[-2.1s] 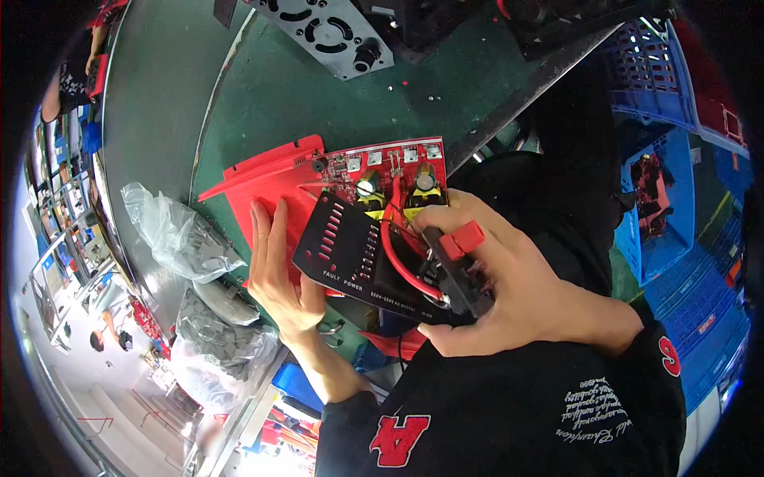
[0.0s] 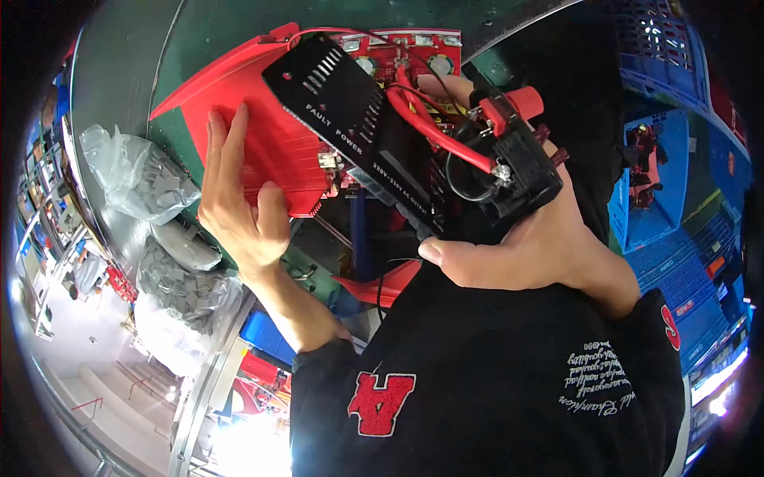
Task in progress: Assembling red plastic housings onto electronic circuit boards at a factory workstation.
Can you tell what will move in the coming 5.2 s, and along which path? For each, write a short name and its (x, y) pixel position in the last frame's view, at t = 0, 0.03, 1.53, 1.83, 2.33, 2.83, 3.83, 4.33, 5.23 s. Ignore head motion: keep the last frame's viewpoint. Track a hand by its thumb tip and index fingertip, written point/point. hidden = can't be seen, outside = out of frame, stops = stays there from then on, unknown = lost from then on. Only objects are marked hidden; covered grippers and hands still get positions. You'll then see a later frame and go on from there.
red housing shell: (257, 131) (257, 132) (256, 141) (233, 107) (219, 108) (222, 107) (221, 189) (241, 143) (204, 181)
circuit board with black end panels: (400, 119) (399, 121) (393, 120) (397, 100) (410, 51) (405, 61) hidden (175, 408) (85, 378)
left hand: (268, 184)/(247, 109) (268, 184)/(246, 109) (263, 186)/(242, 113) (267, 189)/(249, 127) (267, 184)/(247, 133) (267, 187)/(253, 138) (224, 180)/(212, 135) (156, 177)/(147, 167) (256, 191)/(296, 167)
right hand: (447, 245)/(451, 85) (447, 244)/(448, 84) (447, 233)/(434, 89) (434, 248)/(430, 89) (427, 240)/(412, 85) (428, 241)/(420, 90) (295, 145)/(312, 100) (295, 96)/(316, 79) (356, 185)/(335, 109)

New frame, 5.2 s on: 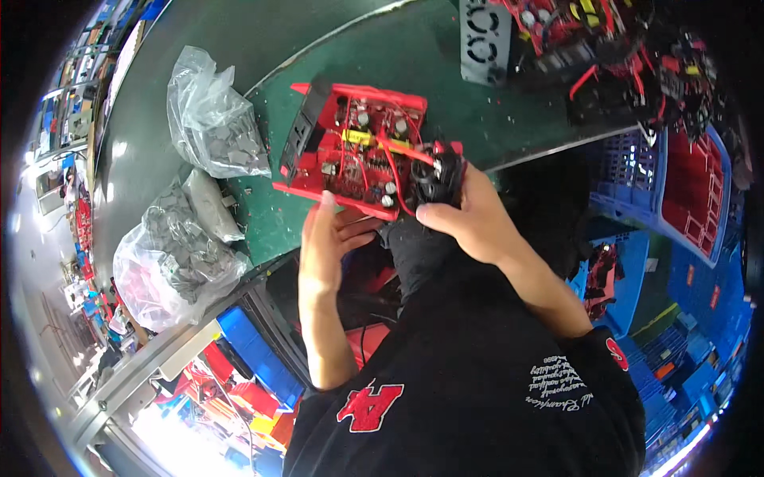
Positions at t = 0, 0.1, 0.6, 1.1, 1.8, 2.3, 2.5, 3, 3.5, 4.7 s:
red housing shell: (352, 153) (349, 134) (296, 25) outside outside outside outside outside outside hidden
circuit board with black end panels: (368, 148) (358, 96) outside hidden hidden hidden hidden hidden hidden hidden
circuit board with black end panels: hidden hidden hidden hidden outside (383, 104) (401, 183) (379, 144) (502, 226) (638, 309)
left hand: (329, 191)/(355, 193) (345, 177)/(361, 174) (327, 83)/(338, 83) outside (338, 43)/(368, 62) (270, 151)/(323, 120) (289, 197)/(334, 177) (346, 125)/(315, 101) (437, 195)/(396, 166) (694, 212)/(692, 198)
right hand: (422, 213)/(421, 163) (427, 207)/(420, 149) (376, 108)/(415, 53) outside outside (507, 51)/(536, 52) (457, 161)/(462, 133) (381, 178)/(411, 135) (479, 239)/(461, 198) (642, 300)/(641, 293)

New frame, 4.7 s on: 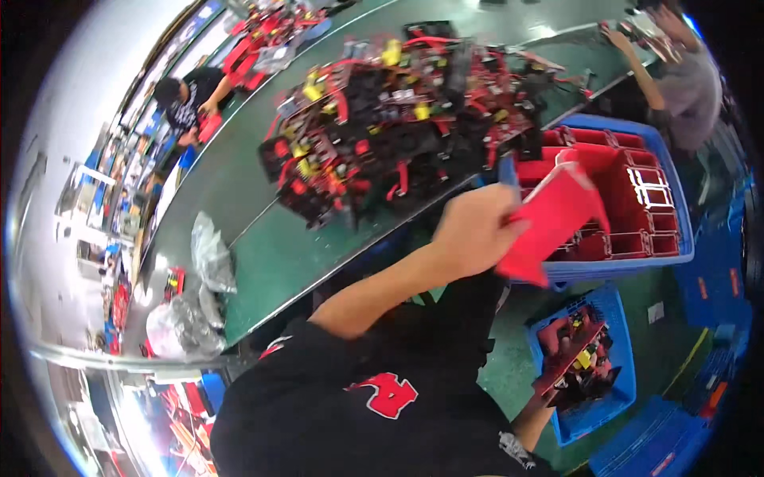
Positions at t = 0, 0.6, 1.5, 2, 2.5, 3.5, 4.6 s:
circuit board with black end panels: (579, 364) (398, 305) (336, 310) (283, 277) (291, 276) (294, 274) (299, 270)
red housing shell: (552, 221) (277, 270) (278, 266) (277, 264) (270, 269) stops
left hand: (527, 226)/(508, 215) (261, 290)/(262, 298) (249, 273)/(236, 288) (272, 277)/(265, 250) (264, 286)/(262, 254) stops
right hand: (589, 352)/(578, 346) (465, 281)/(440, 282) (426, 327)/(415, 281) (342, 305)/(350, 275) (314, 306)/(324, 277) (310, 303)/(318, 276) (302, 306)/(316, 279)

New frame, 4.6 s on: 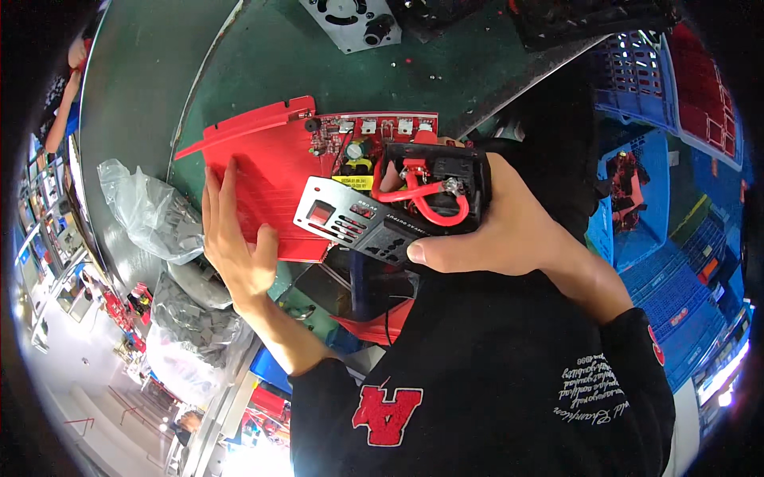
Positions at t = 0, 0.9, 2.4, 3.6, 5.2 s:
circuit board with black end panels: (382, 179) (265, 211) (119, 34) hidden hidden
red housing shell: (263, 179) (215, 231) (123, 47) hidden hidden
left hand: (264, 226)/(232, 163) (227, 250)/(243, 216) (139, 49)/(146, 44) (544, 214)/(538, 197) (243, 156)/(225, 146)
right hand: (421, 258)/(404, 170) (283, 203)/(312, 186) (509, 177)/(507, 147) unknown

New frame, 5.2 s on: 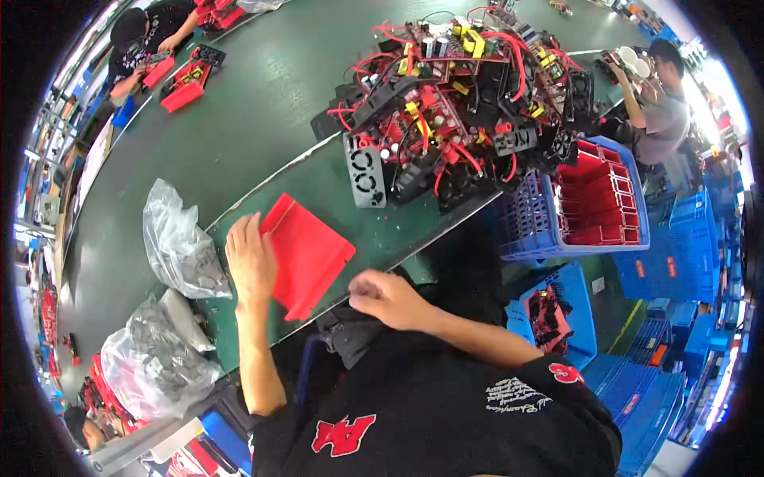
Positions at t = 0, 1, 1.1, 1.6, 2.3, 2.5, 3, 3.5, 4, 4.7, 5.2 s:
red housing shell: (303, 256) (295, 270) (296, 270) (295, 271) (290, 259) (287, 261) stops
circuit board with black end panels: hidden hidden hidden hidden (532, 57) (527, 38) (511, 6) outside (533, 177) (411, 263) (411, 259)
left hand: (278, 241)/(271, 229) (322, 309)/(292, 326) (321, 311)/(291, 328) (311, 326)/(306, 311) (304, 297)/(297, 299) (300, 297)/(294, 301) (324, 283)/(315, 284) (324, 271)/(310, 274) (303, 207)/(400, 177) (401, 276)/(387, 261) (420, 250)/(364, 252)
right hand: (358, 300)/(358, 291) (379, 287)/(371, 269) (373, 285)/(362, 265) (367, 293)/(358, 274) (570, 71)/(572, 77) (563, 24)/(575, 20) outside outside (632, 89)/(586, 21) (439, 256)/(430, 249) (448, 281)/(444, 241)

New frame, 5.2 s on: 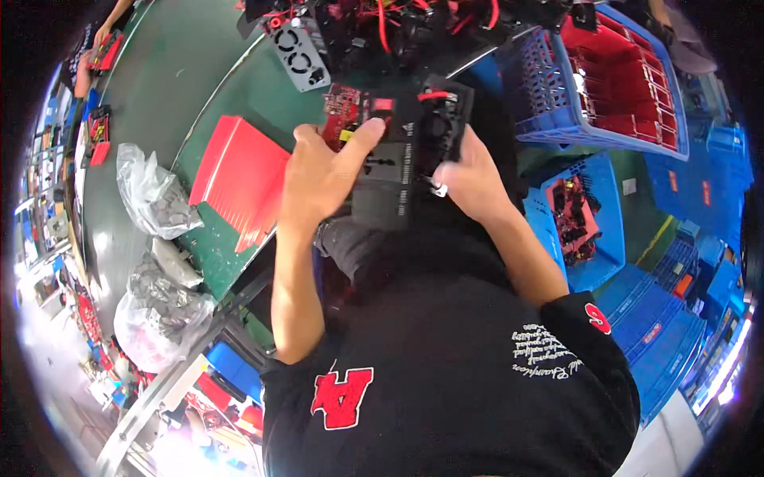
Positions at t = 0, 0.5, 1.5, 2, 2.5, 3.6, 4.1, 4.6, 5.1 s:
red housing shell: (242, 181) (242, 181) (254, 192) (255, 192) (253, 194) (244, 186) (244, 187) (244, 183) (251, 183)
circuit board with black end panels: (376, 143) (398, 167) (339, 193) (337, 197) (329, 190) (305, 179) (315, 179) (309, 180) (351, 173)
left hand: (384, 130)/(325, 144) (413, 174)/(342, 179) (257, 229)/(259, 231) (258, 228)/(260, 229) (261, 234)/(260, 237) (259, 224)/(257, 224) (263, 220)/(257, 222) stops
right hand: (423, 168)/(420, 116) (443, 199)/(426, 141) (360, 203)/(362, 178) (363, 196)/(365, 178) (347, 200)/(353, 171) (318, 174)/(323, 154) (337, 171)/(338, 144) (336, 189)/(338, 161) (385, 184)/(388, 147)

